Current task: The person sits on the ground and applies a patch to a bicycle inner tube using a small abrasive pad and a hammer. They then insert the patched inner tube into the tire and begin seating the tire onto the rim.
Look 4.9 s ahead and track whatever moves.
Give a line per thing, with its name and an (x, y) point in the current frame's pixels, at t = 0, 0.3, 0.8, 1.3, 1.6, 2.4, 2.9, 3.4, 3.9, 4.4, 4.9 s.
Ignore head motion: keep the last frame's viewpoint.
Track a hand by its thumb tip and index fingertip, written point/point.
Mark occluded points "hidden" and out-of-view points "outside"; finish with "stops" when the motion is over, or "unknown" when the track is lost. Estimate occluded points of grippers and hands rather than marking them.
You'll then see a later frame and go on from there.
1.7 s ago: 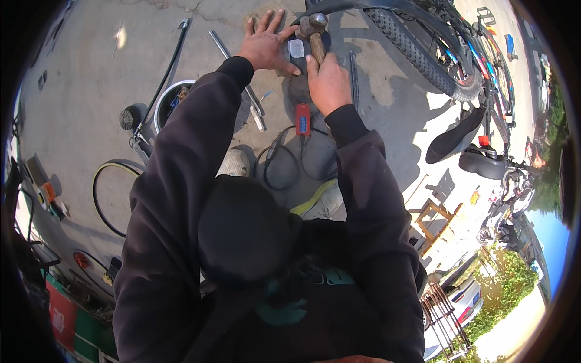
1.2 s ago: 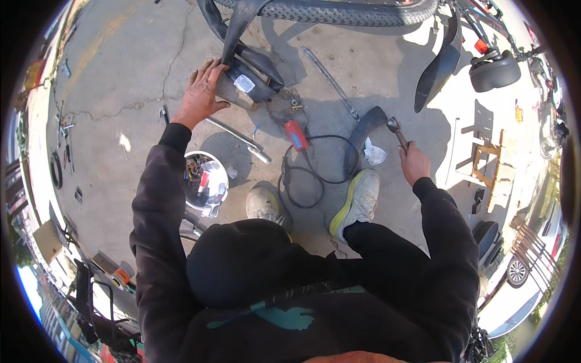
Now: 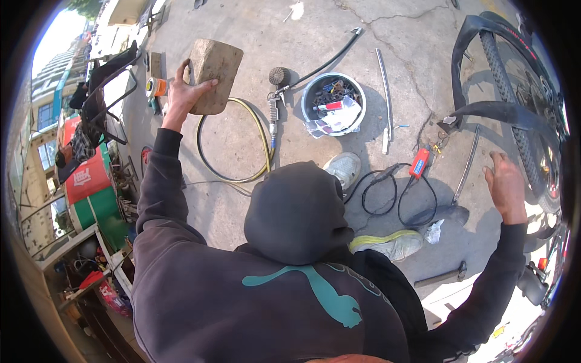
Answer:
wooden block: (213, 75) (194, 136) hidden hidden hidden hidden hidden hidden hidden hidden hidden
black bicycle inner tube: (477, 111) (477, 111) (477, 111) (477, 111) (477, 111) (477, 111) (477, 111) (477, 111) (471, 95) (488, 128) (469, 49)
red corded rotary tool: (419, 162) (419, 162) (419, 162) (420, 157) (443, 174) (455, 186) stops
white tub of repair supplies: (333, 104) (333, 104) (333, 104) (333, 104) (333, 102) (283, 27) (283, 29) (277, 28) hidden hidden hidden
left hand: (214, 83)/(189, 62) (197, 135)/(174, 134) (256, 237)/(254, 222) (268, 156)/(260, 153) (303, 113)/(299, 116) (268, 41)/(273, 42) (272, 42)/(278, 43) (258, 40)/(260, 45) (425, 18)/(423, 14) (482, 29)/(465, 9) (481, 20)/(475, 26)
right hand: (487, 170)/(491, 154) (449, 234)/(453, 220) (428, 240)/(433, 235) (411, 162)/(425, 163) (435, 172)/(444, 180) (366, 188)/(369, 192) (321, 131)/(327, 128) (343, 133)/(349, 131) (490, 91)/(498, 73) (527, 166)/(530, 164) (514, 178)/(535, 174)

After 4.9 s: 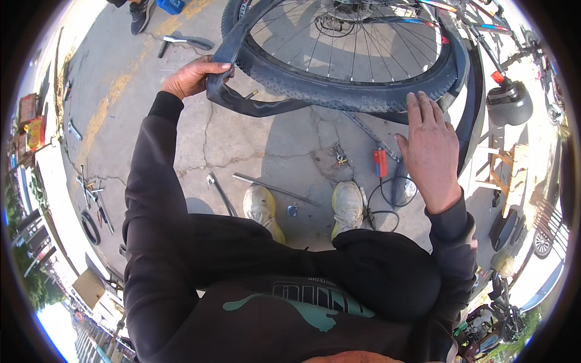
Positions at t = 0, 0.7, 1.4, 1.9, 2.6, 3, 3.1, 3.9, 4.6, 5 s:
black bicycle inner tube: (259, 108) (236, 85) (275, 96) (313, 69) (299, 52) (317, 60) (309, 70) (373, 49) (273, 106) (279, 123)
bicycle rear wheel with knobby tire: (340, 36) (345, 23) (348, 22) (344, 25) (344, 25) (345, 19) (342, 17) (348, 20) (344, 21) (346, 25)
left hand: (228, 60)/(234, 66) (198, 14)/outside (180, 22)/outside outside (234, 46)/(235, 38) (256, 53)/(266, 53) (255, 55)/(265, 55) (263, 38)/(264, 39) (264, 43)/(251, 35) (261, 47)/(256, 47)
right hand: (406, 134)/(417, 100) (376, 109)/(372, 82) (397, 93)/(401, 77) (360, 152)/(373, 136) (332, 97)/(347, 70) (372, 101)/(380, 79) (356, 106)/(360, 89) (457, 85)/(463, 78) (320, 117)/(326, 96) (462, 46)/(454, 47)

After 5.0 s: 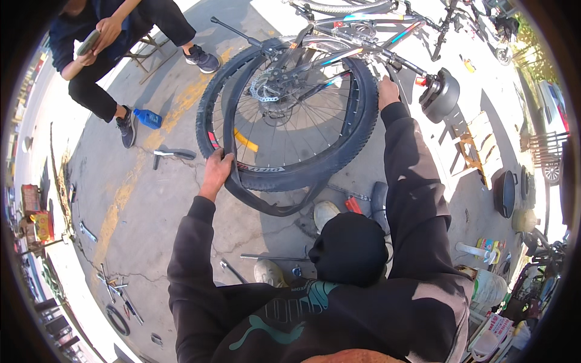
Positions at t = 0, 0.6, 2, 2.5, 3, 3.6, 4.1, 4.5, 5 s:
black bicycle inner tube: (263, 207) (269, 210) (301, 199) (320, 196) (273, 176) (232, 133) (257, 144) (265, 146) (296, 207)
left hand: (229, 155)/(226, 154) (211, 155)/(214, 152) (211, 149)/(213, 148) (215, 150)/(218, 147) (214, 151)/(220, 149) (229, 155)/(218, 142) (252, 166)/(239, 134) (260, 169)/(246, 159) (274, 159)/(253, 166)
right hand: (379, 75)/(374, 80) (335, 126)/(331, 133) (401, 132)/(398, 129) (380, 109)/(372, 103) (272, 160)/(271, 168) (289, 184)/(281, 163) (325, 178)/(310, 151) (364, 143)/(347, 127) (366, 153)/(347, 130)

